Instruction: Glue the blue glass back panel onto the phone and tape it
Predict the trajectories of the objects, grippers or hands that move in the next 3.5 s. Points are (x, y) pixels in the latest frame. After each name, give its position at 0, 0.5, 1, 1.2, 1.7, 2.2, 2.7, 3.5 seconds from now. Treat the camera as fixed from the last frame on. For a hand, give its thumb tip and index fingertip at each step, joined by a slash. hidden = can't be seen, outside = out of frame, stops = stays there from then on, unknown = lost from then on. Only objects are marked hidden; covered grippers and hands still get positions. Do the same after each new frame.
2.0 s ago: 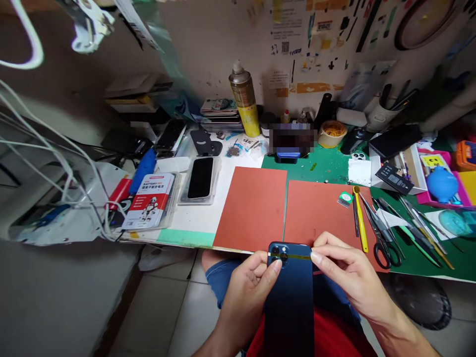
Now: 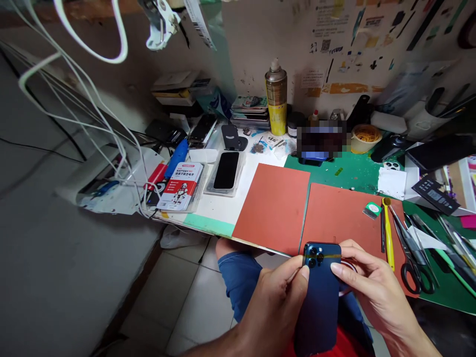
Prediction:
blue smartphone: (320, 296) (320, 295) (319, 294) (314, 283) (298, 264) (298, 266) (283, 275) (291, 276)
roll of thin amber tape: (347, 274) (345, 275) (346, 275) (346, 271) (336, 262) (337, 261) (342, 273) (346, 274)
left hand: (308, 264)/(317, 291) (306, 266)/(314, 293) (311, 270)/(319, 285) (321, 278)/(313, 249) (312, 271)/(289, 229) (305, 274)/(302, 243) (288, 268)/(295, 254) (287, 268)/(306, 264)
right hand: (333, 265)/(328, 257) (334, 266)/(328, 259) (334, 268)/(328, 258) (330, 261)/(325, 251) (312, 255)/(308, 248) (316, 254)/(302, 254) (328, 266)/(320, 280) (329, 262)/(319, 297)

